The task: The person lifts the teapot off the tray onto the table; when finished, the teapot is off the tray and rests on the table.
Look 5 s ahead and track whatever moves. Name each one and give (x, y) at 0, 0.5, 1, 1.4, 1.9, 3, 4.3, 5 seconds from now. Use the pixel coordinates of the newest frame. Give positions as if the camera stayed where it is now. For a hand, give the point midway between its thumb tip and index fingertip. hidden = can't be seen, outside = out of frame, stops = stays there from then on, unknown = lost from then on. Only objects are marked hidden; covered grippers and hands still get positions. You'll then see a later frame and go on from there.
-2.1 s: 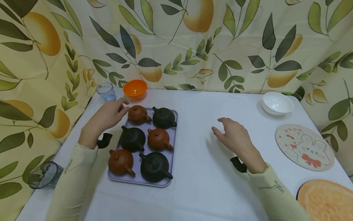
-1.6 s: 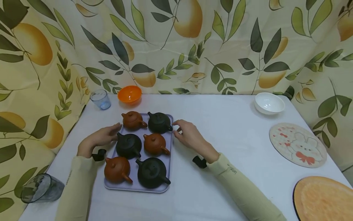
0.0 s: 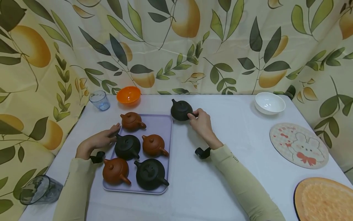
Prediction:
small brown teapot: (153, 145) (153, 145) (153, 145) (153, 145) (152, 145) (157, 139) (207, 128) (213, 113)
right hand: (196, 115) (198, 115) (197, 114) (198, 112) (168, 144) (173, 145) (222, 135) (226, 121)

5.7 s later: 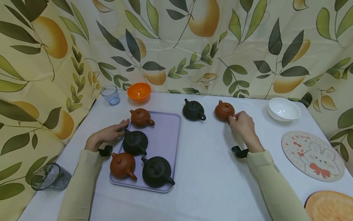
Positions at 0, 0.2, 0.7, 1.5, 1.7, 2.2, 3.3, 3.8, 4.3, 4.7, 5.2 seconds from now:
large black teapot: (157, 171) (157, 171) (157, 171) (156, 170) (157, 169) (162, 164) (208, 149) (239, 146) (255, 136) (255, 122) (254, 116)
right hand: (239, 118) (238, 120) (207, 139) (176, 177) (176, 172) (181, 167) (228, 155) (259, 155) (274, 144) (273, 130) (271, 122)

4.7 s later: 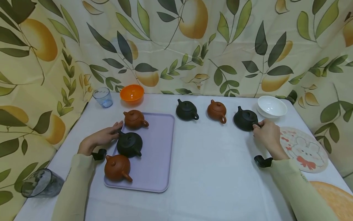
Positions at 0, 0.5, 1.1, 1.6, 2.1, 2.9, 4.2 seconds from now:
large brown teapot: (117, 168) (117, 168) (117, 168) (117, 168) (117, 168) (119, 169) (167, 160)
right hand: (262, 127) (260, 120) (252, 115) (185, 140) (138, 169) (137, 172) (185, 166)

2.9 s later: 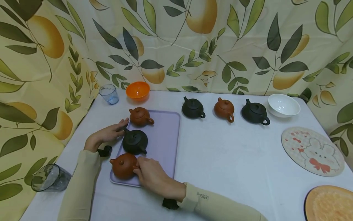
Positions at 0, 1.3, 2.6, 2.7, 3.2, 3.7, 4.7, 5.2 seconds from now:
large brown teapot: (125, 166) (172, 159) (242, 140) (247, 139) (261, 138) (264, 139) stops
right hand: (142, 170) (191, 166) (258, 151) (262, 150) (276, 150) (281, 150) (198, 143) (155, 151)

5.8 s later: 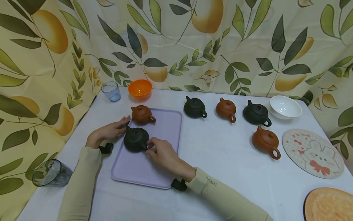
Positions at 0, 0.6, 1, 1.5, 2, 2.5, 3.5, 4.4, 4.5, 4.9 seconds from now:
medium black teapot: (136, 139) (140, 142) (143, 144) (157, 141) (172, 137) (183, 136) (218, 135) (232, 136) stops
right hand: (153, 149) (155, 146) (159, 146) (173, 142) (189, 140) (201, 140) (234, 142) (248, 144) (248, 144) (247, 140)

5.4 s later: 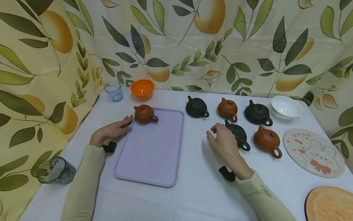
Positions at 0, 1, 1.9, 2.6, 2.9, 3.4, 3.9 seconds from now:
small brown teapot: (144, 114) (144, 114) (144, 114) (153, 116) (162, 117) (176, 121) (189, 124)
right hand: (216, 132) (169, 116) (158, 118) (168, 120) (177, 122) (192, 127) (205, 131)

